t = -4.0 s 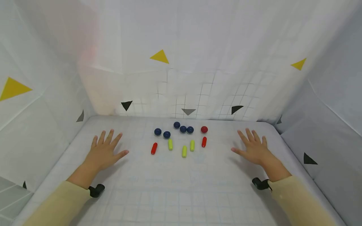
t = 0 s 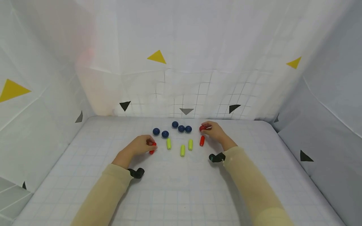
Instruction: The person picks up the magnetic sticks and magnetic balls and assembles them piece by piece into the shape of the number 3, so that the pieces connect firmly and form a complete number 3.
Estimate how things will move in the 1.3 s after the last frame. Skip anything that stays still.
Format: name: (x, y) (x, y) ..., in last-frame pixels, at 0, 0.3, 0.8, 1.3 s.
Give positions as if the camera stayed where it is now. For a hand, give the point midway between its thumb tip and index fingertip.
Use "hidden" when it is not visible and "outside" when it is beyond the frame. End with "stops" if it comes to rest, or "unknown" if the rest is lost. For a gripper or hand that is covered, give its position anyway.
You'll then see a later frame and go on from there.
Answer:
red magnetic stick: (153, 148) (153, 149) (154, 150) (159, 154)
red magnetic ball: (203, 129) (202, 128) (202, 131) (201, 140)
left hand: (159, 146) (160, 147) (161, 148) (167, 152)
right hand: (205, 129) (205, 128) (204, 131) (203, 140)

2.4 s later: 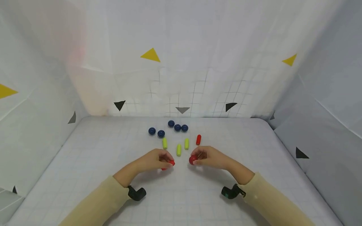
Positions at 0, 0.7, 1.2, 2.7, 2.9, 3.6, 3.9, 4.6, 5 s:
red magnetic stick: (168, 165) (176, 170) stops
red magnetic ball: (193, 160) (190, 167) stops
left hand: (176, 164) (184, 170) (184, 171) (179, 162) (174, 156) (159, 134) (156, 129) stops
right hand: (196, 160) (193, 167) stops

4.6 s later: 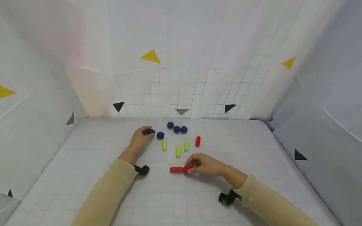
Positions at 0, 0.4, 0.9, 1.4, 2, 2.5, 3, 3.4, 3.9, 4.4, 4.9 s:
dark blue magnetic ball: (151, 132) (151, 132) (149, 134) (149, 137) (151, 146) (154, 155) (158, 163) (162, 167) (164, 168) stops
left hand: (156, 130) (156, 132) (154, 133) (154, 136) (156, 146) (159, 155) (163, 162) (167, 167) (170, 169) stops

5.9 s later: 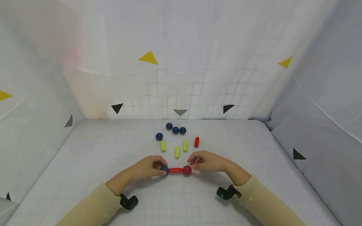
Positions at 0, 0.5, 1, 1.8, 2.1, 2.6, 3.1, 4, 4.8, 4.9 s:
red magnetic stick: (197, 143) (197, 143) (197, 143) (196, 142) (197, 143) (197, 145) (195, 150) (191, 157) stops
left hand: (170, 170) (170, 170) (171, 170) (172, 170) (173, 169) (176, 171) (179, 170) stops
right hand: (193, 166) (201, 153) (200, 137) (199, 140) (199, 141) (199, 143) (197, 147) (192, 154) stops

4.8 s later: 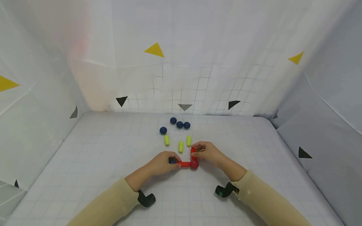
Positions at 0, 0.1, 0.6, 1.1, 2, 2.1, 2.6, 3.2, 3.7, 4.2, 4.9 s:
dark blue magnetic ball: (187, 126) (187, 126) (187, 126) (187, 126) (187, 126) (187, 126) (187, 126) (187, 126) (187, 125) (189, 126) (193, 133)
right hand: (195, 151) (195, 152) (195, 152) (195, 151) (197, 133) (196, 131) (193, 126) (192, 123) (190, 124) (192, 125) (196, 132)

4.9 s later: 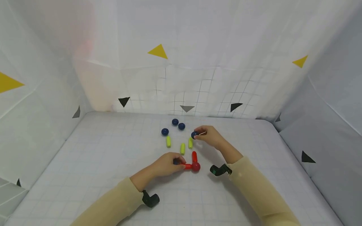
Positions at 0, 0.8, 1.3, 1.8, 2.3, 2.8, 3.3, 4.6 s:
dark blue magnetic ball: (195, 135) (197, 144) (197, 145) (195, 146) stops
right hand: (198, 134) (200, 143) (200, 143) (198, 145) (197, 145) (197, 146) (196, 146) (201, 152)

